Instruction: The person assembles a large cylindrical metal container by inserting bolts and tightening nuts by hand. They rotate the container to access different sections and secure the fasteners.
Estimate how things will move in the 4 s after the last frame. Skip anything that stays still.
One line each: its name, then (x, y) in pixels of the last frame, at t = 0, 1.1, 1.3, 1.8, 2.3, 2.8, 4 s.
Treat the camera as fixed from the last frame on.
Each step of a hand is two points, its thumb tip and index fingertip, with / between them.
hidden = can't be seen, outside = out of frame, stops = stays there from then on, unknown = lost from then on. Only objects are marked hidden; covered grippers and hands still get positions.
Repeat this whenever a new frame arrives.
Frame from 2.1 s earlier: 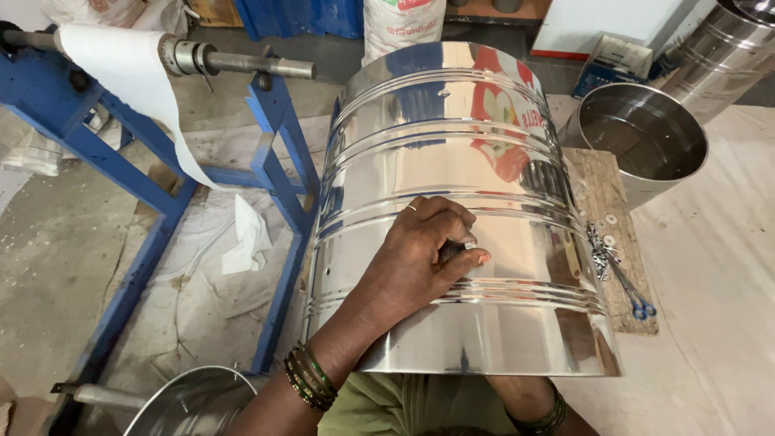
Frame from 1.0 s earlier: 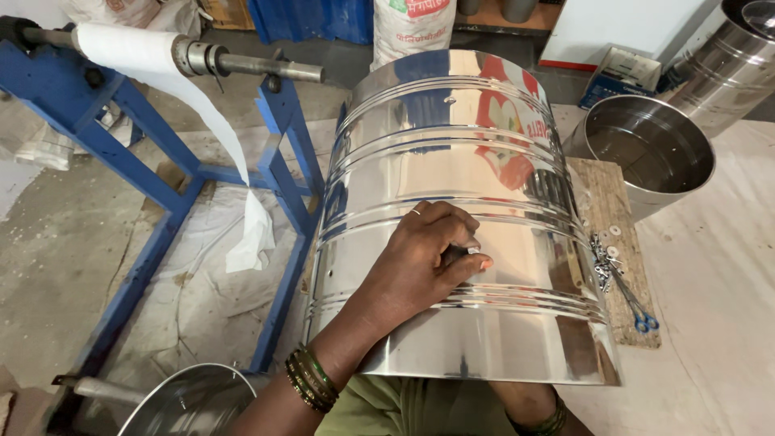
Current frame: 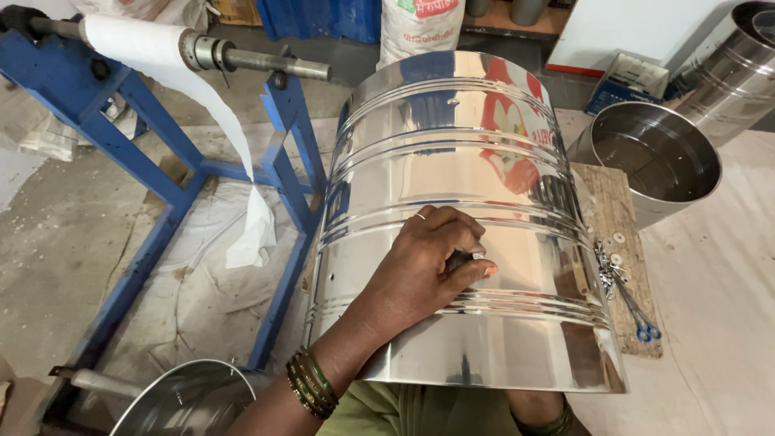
right hand: (523, 325)/(502, 299) (522, 326)/(502, 302) (520, 326)/(500, 304) (516, 325)/(496, 304) (512, 319)/(492, 298) (508, 318)/(489, 299) (505, 321)/(487, 304)

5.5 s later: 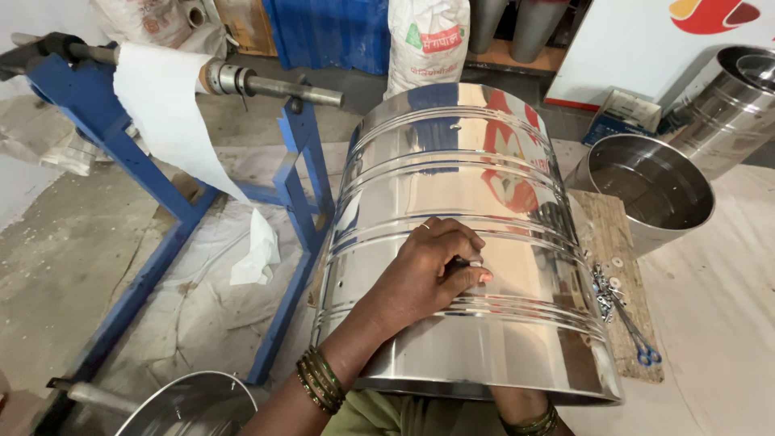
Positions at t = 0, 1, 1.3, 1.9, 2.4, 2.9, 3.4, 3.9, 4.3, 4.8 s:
large ribbed steel container: (460, 239) (445, 233) (438, 245) (456, 245) (458, 237) (456, 237) (419, 237) stops
steel bolt: (473, 264) (310, 300) stops
left hand: (484, 278)/(470, 264) (354, 364)/(348, 277) (308, 354)/(300, 293) (365, 413)/(352, 318) (447, 315)/(423, 273) (405, 309)/(383, 277) (338, 311)/(323, 274) (331, 314)/(318, 278) (329, 316)/(321, 276) (325, 316)/(314, 276)
right hand: (503, 331)/(486, 318) (544, 382)/(548, 384) (554, 387)/(558, 354) (595, 370)/(597, 327) (592, 389)/(580, 361) (587, 342)/(589, 335) (548, 306)/(546, 298) (538, 306)/(541, 301) (582, 320)/(583, 316) (552, 302)/(553, 299)

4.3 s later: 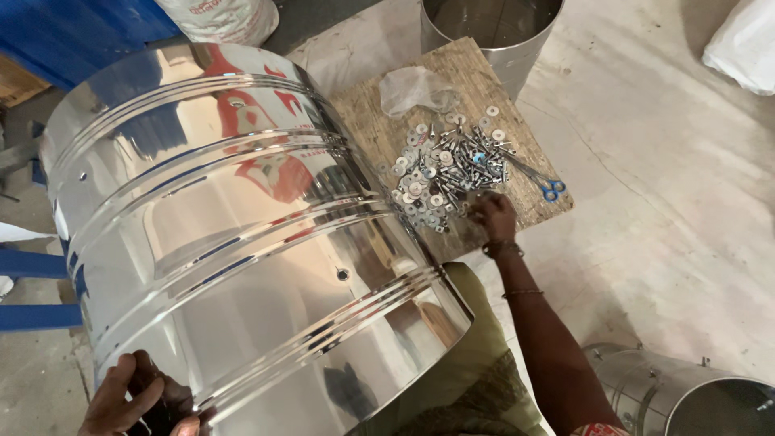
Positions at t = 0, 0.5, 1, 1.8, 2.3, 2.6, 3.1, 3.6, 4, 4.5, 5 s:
large ribbed steel container: (248, 242) (256, 241) (257, 246) (206, 302) (140, 335) (129, 344) (135, 340) (128, 348) (115, 358) (112, 360) (119, 355)
steel bolt: hidden hidden hidden (400, 157) (141, 354) (167, 372) (207, 323) (201, 353) (176, 372) (169, 374) (165, 385)
round flat washer: hidden hidden hidden (412, 176) (160, 365) (183, 387) (179, 385) (171, 391) stops
left hand: (188, 401)/(155, 367) (187, 401)/(150, 369) (190, 399)/(149, 371) (211, 415)/(160, 389) (176, 417)/(127, 416) (178, 420)/(148, 413) (181, 415)/(150, 403) (180, 417)/(143, 392) (174, 426)/(134, 395) (166, 431)/(135, 396) (173, 425)/(140, 390)
right hand: (481, 199)/(481, 193) (449, 196)/(450, 192) (452, 200)/(450, 195) (413, 165)/(406, 159) (159, 347)/(144, 345) (185, 365)/(157, 362) (217, 320)/(200, 312) (220, 347)/(196, 342) (197, 356)/(161, 355) (213, 355)/(143, 370) (194, 373)/(153, 373)

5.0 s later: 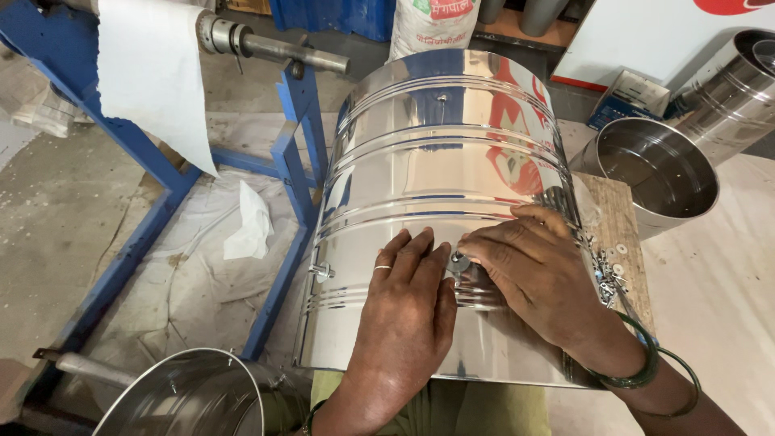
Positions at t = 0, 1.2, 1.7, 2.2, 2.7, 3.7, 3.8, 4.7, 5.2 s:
large ribbed steel container: (451, 218) (451, 219) (449, 221) (462, 217) (485, 225) (506, 213) (507, 214) (472, 212) (463, 217)
steel bolt: (458, 257) (453, 244) (448, 238) (455, 236) (459, 249) (451, 244) (454, 244) (466, 244) (471, 234)
round flat washer: (459, 263) (451, 251) (451, 246) (458, 244) hidden hidden hidden hidden hidden
left hand: (446, 285)/(442, 249) (450, 267)/(440, 235) (447, 253)/(443, 231) (449, 251)/(453, 229) (460, 269)/(471, 232) (459, 260)/(467, 227) (463, 260)/(471, 225) (473, 266)/(475, 227) (471, 250)/(475, 228)
right hand: (481, 262)/(465, 244) (482, 251)/(463, 234) (486, 245)/(461, 230) (497, 233)/(474, 221) (553, 254)/(539, 246) (563, 299)/(568, 297) (559, 299)/(564, 300) (534, 410)/(538, 401) (471, 295)/(460, 281)

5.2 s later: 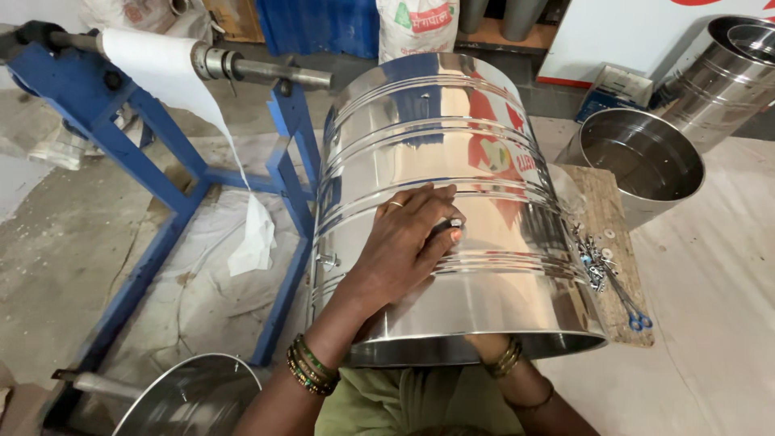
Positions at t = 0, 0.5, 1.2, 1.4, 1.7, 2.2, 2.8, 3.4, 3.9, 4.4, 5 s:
large ribbed steel container: (446, 208) (445, 205) (443, 201) (444, 201) (445, 202) (442, 201) (444, 195) (441, 203) (428, 197) (438, 192) (444, 199)
steel bolt: (454, 223) (458, 220) (457, 217) (458, 217) (459, 218) (458, 221) (445, 209) (432, 206) (390, 194) (398, 191) (420, 203)
left hand: (455, 238)/(458, 217) (456, 233)/(451, 193) (459, 228)/(452, 189) (461, 227)/(456, 196) (460, 229)/(456, 201) (458, 232)/(455, 213) (448, 221)/(439, 207) (431, 219)/(430, 199) (392, 205)/(391, 191) (403, 197)/(399, 187) (426, 211)/(421, 200)
right hand: (469, 288)/(458, 276) (488, 278)/(469, 266) unknown

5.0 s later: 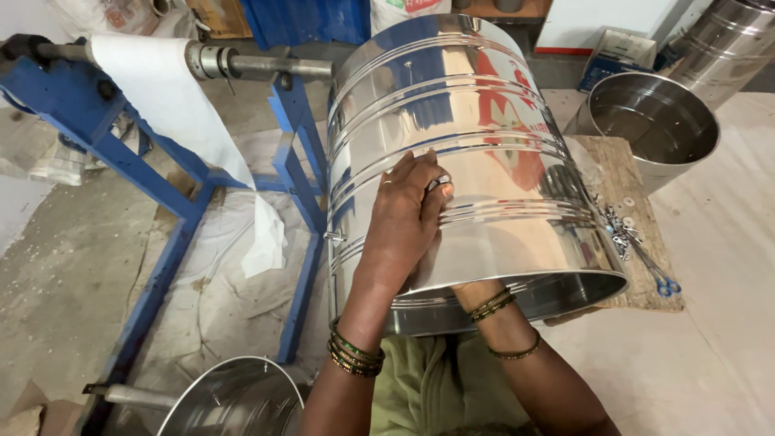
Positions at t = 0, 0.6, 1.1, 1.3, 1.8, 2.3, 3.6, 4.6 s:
right hand: (446, 210)/(428, 198) (443, 216)/(426, 203) (451, 218)/(434, 205) (454, 219)/(437, 205) (449, 223)/(431, 209) (446, 228)/(435, 210) (447, 224)/(438, 209) (452, 224)/(444, 211)

